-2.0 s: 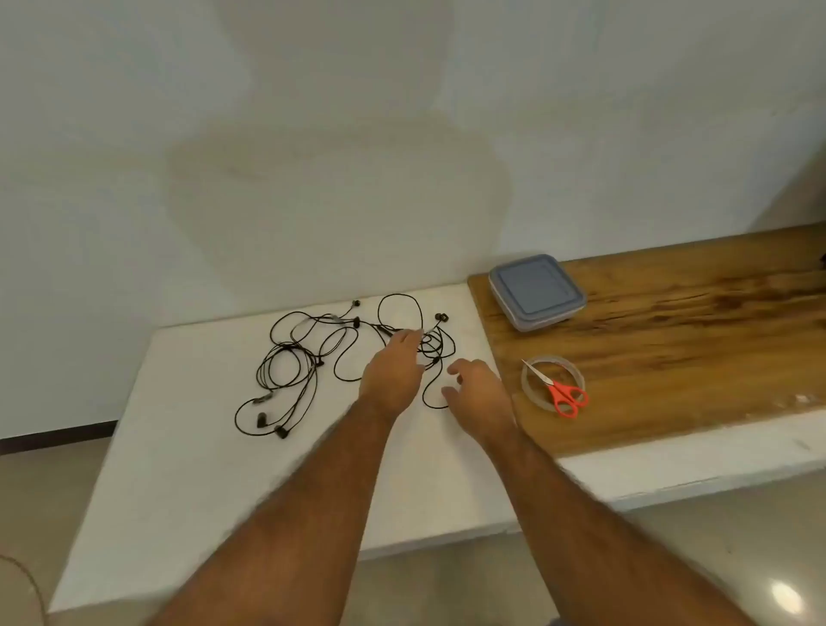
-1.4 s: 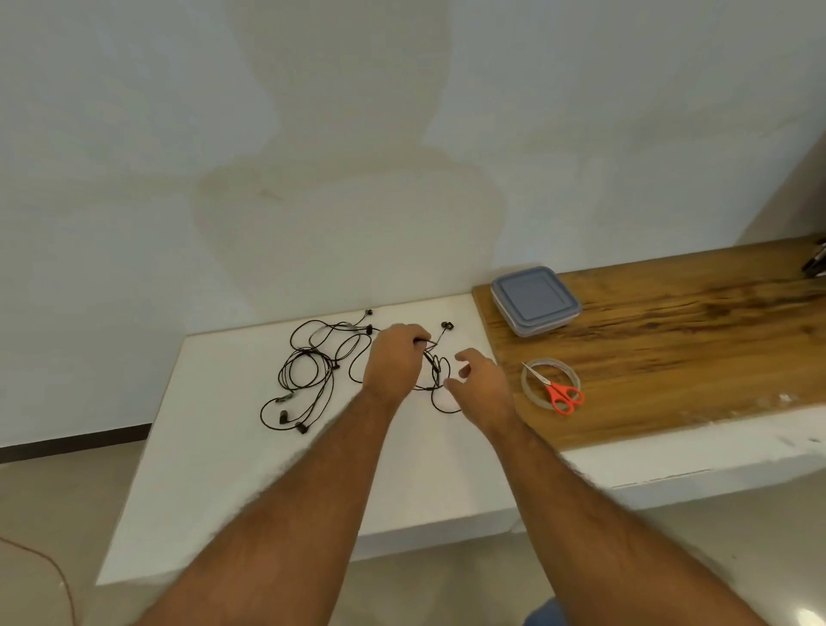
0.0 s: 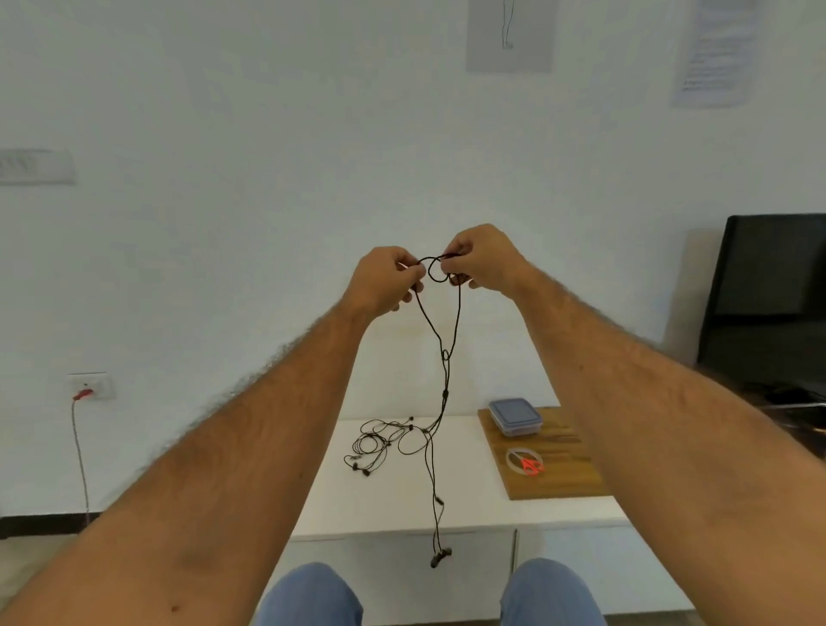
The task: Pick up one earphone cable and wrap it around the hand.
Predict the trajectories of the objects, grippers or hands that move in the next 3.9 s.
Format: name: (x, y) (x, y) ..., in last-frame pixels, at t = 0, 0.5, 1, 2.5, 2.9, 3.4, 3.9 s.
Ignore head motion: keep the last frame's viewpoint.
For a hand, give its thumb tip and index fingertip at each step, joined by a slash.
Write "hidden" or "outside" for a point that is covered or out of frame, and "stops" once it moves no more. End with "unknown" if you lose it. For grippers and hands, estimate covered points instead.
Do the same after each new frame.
black earphone cable: (439, 262) (475, 182) (518, 197) (482, 190) (489, 200) (451, 235) (482, 189)
left hand: (421, 266)/(421, 270) (353, 262)/(350, 275) (357, 348)/(354, 366) (330, 321)/(316, 337) (311, 361)/(299, 376) (431, 252)/(452, 274) (405, 296)/(408, 316)
right hand: (445, 266)/(445, 266) (485, 171)/(475, 168) (510, 100)/(496, 129) (492, 192)/(498, 188) (505, 205)/(508, 199) (462, 237)/(468, 241) (500, 177)/(503, 185)

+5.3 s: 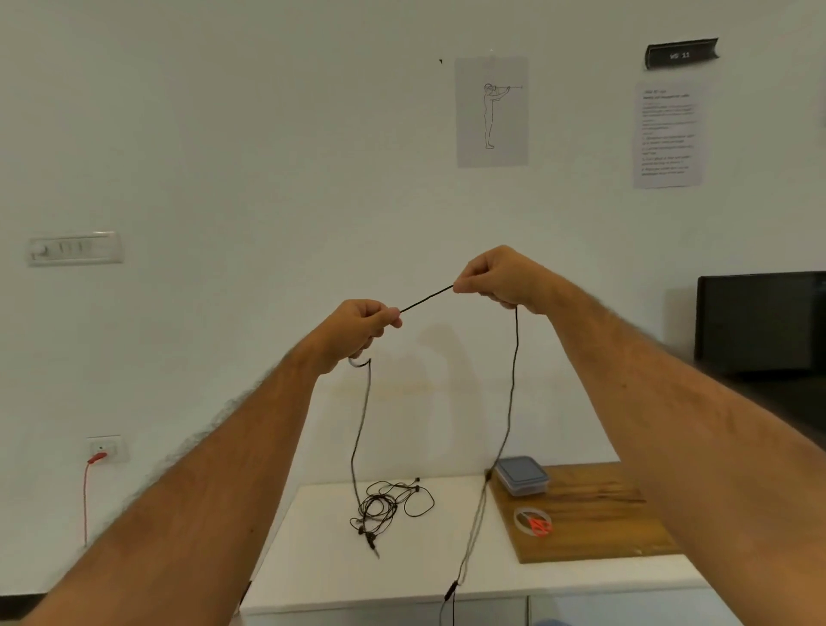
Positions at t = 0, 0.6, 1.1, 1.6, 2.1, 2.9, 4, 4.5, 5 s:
black earphone cable: (516, 329) (527, 348) (491, 363) (554, 331) (529, 356) (510, 333) (457, 369) (471, 364) (455, 409)
left hand: (396, 310)/(398, 328) (370, 310)/(372, 329) (414, 291)/(415, 316) (367, 322)/(367, 346) (376, 270)/(379, 294) (383, 258)/(385, 285) (442, 278)/(454, 302) (451, 262)/(468, 284) (443, 274)/(467, 289)
right hand: (456, 288)/(462, 294) (474, 288)/(484, 285) (431, 286)/(438, 290) (523, 199)/(524, 212) (482, 278)/(483, 260) (457, 222)/(464, 230) (434, 243)/(435, 247) (443, 237)/(444, 244) (434, 341)/(430, 353)

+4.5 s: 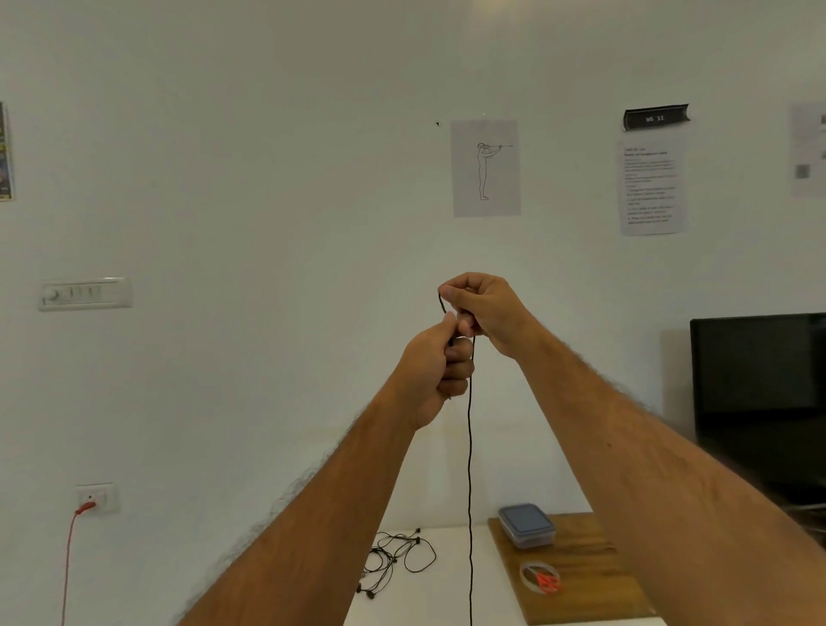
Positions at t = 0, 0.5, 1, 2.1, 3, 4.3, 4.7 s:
black earphone cable: (470, 413) (455, 460) (454, 488) (486, 438) (425, 405) (450, 502) (442, 524)
left hand: (449, 315)/(465, 337) (442, 327)/(464, 341) (432, 338)/(447, 341) (443, 365)/(444, 401) (429, 342)/(461, 353) (450, 467)/(465, 502) (443, 479)/(467, 501)
right hand: (441, 290)/(442, 297) (433, 389)/(430, 402) (415, 425)/(403, 430) (449, 359)/(446, 367) (425, 440)/(410, 453) (455, 466)/(450, 472) (441, 536)/(434, 553)

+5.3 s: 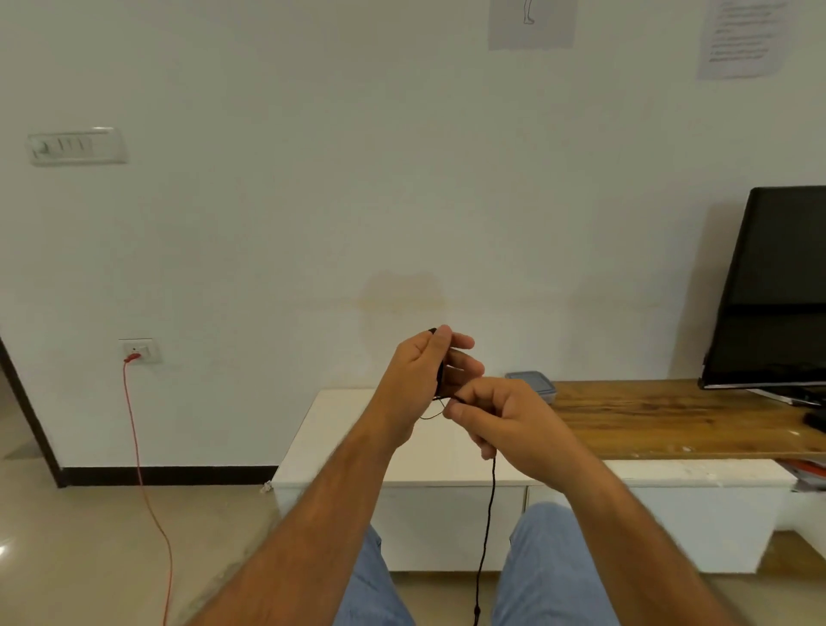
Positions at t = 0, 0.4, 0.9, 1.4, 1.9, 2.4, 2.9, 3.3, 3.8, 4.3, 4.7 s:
black earphone cable: (440, 374) (455, 422) (456, 431) (449, 418) (425, 388) (430, 409) (457, 417) (456, 410) (466, 409) (453, 382) (436, 355)
left hand: (444, 327)/(475, 346) (464, 378)/(479, 425) (463, 387)/(469, 434) (454, 381)/(462, 416) (418, 334)/(454, 358) (439, 358)/(466, 397) (439, 348)/(479, 414) (444, 345)/(472, 408) (461, 357)/(480, 415) (428, 315)/(478, 374) (409, 297)/(468, 337)
right hand: (449, 403)/(451, 421) (462, 407)/(465, 409) (468, 398)/(454, 391) (452, 406)/(447, 412) (441, 456)/(426, 460) (465, 399)/(461, 405) (473, 360)/(463, 360) (466, 386)/(459, 400) (478, 367)/(463, 365) (450, 422)/(440, 440) (445, 440)/(426, 434)

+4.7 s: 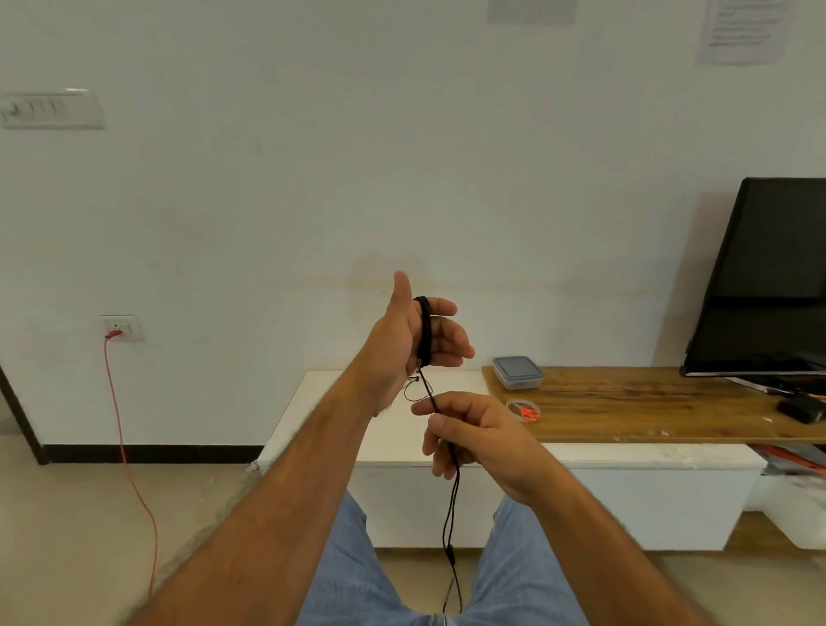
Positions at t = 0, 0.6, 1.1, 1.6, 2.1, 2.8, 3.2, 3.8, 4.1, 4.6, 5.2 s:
black earphone cable: (425, 333) (437, 390) (448, 389) (459, 382) (452, 336) (443, 365) (441, 391) (461, 366) (449, 361) (427, 342) (430, 345)
left hand: (398, 273)/(458, 315) (442, 309)/(491, 399) (452, 309)/(473, 387) (475, 319)/(485, 379) (432, 271)/(491, 323) (448, 309)/(472, 359) (455, 328)/(468, 407) (470, 330)/(483, 380) (459, 314)/(475, 356) (431, 300)/(443, 338) (415, 296)/(456, 317)
right hand: (431, 417)/(412, 411) (463, 378)/(447, 377) (465, 351)/(460, 342) (478, 343)/(473, 340) (442, 398)/(436, 397) (455, 412)/(446, 403) (464, 378)/(450, 378) (484, 348)/(478, 341) (472, 348)/(458, 344) (453, 367)/(432, 373) (436, 381)/(415, 388)

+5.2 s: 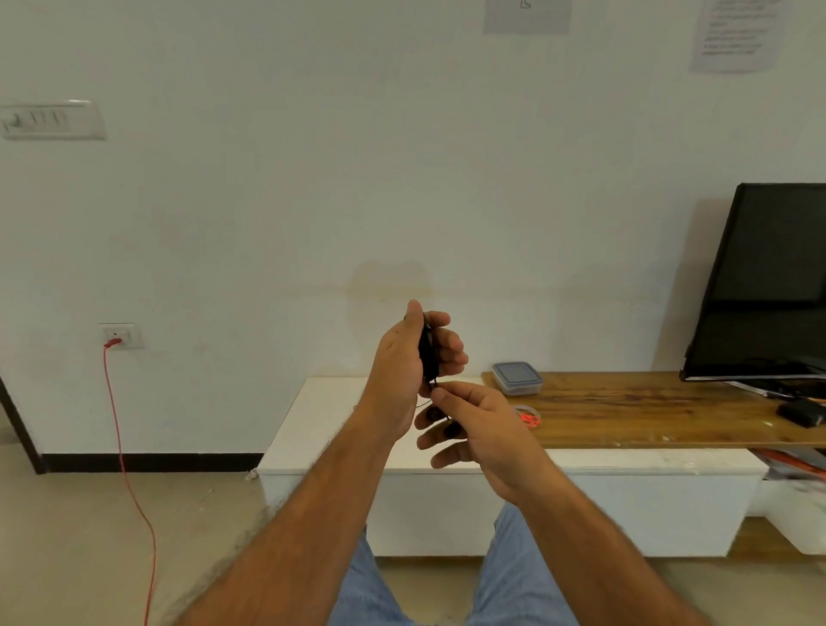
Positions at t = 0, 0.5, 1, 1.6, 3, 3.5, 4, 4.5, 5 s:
black earphone cable: (429, 352) (454, 392) (427, 403) (421, 397) (418, 392) (417, 402) (416, 398) (425, 407) (445, 406)
left hand: (413, 304)/(455, 324) (430, 323)/(466, 359) (411, 351)/(456, 385) (417, 356)/(432, 363) (410, 359)/(395, 389) (409, 348)/(391, 394) (411, 353)/(406, 387) (413, 383)/(408, 395) (432, 391)/(437, 398)
right hand: (435, 388)/(414, 395) (442, 402)/(432, 387) (431, 406)/(424, 383) (437, 394)/(434, 386) (423, 405)/(419, 414) (415, 385)/(424, 399) (418, 383)/(423, 392) (430, 413)/(433, 414) (451, 405)/(452, 409)

